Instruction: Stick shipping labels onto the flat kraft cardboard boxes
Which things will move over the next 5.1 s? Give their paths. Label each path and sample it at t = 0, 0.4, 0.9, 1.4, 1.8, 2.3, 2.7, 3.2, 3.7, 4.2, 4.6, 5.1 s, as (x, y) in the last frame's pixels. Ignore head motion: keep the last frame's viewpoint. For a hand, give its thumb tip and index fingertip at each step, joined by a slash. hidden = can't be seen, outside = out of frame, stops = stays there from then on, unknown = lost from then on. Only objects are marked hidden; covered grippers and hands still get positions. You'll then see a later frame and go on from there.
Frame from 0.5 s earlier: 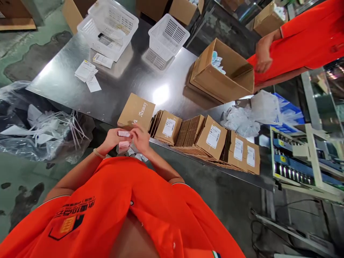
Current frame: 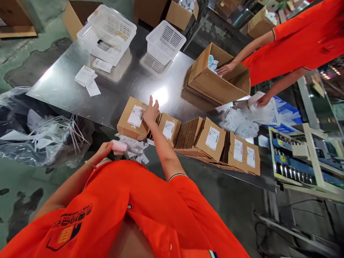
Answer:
pink-backed strip of shipping labels: (119, 146) (124, 139) (127, 139) (117, 146) (124, 141) (123, 140) (122, 140) (128, 141) (111, 142) (120, 145) (123, 145) (125, 140)
flat kraft cardboard box: (135, 117) (139, 116) (168, 128) (168, 128) (168, 128) (168, 128) (168, 128) hidden hidden hidden hidden hidden
flat kraft cardboard box: hidden hidden (136, 117) (136, 117) (136, 117) (136, 117) (137, 117) (170, 126) (169, 128) stops
white shipping label: (137, 115) (140, 115) (168, 127) (168, 127) (168, 127) (168, 127) (168, 127) hidden hidden hidden hidden hidden
white shipping label: hidden hidden hidden (114, 143) (122, 137) (137, 117) (138, 116) (171, 125) stops
white shipping label: hidden hidden hidden hidden hidden hidden hidden hidden hidden (118, 136) (123, 134) (137, 115)
left hand: (120, 141)/(116, 147) (128, 133)/(128, 127) (129, 145)/(127, 132) (120, 146)/(117, 136) (129, 143)/(126, 137) unknown
right hand: (142, 108)/(146, 99) (148, 114)/(154, 111) (147, 132)/(147, 128) (117, 138)/(120, 138) (129, 136)/(127, 138) (142, 109)/(146, 102) (146, 113)/(152, 109) (177, 124)/(183, 119) (117, 138)/(119, 139) (122, 135)/(121, 135) (130, 136)/(126, 138) (145, 109)/(147, 107)

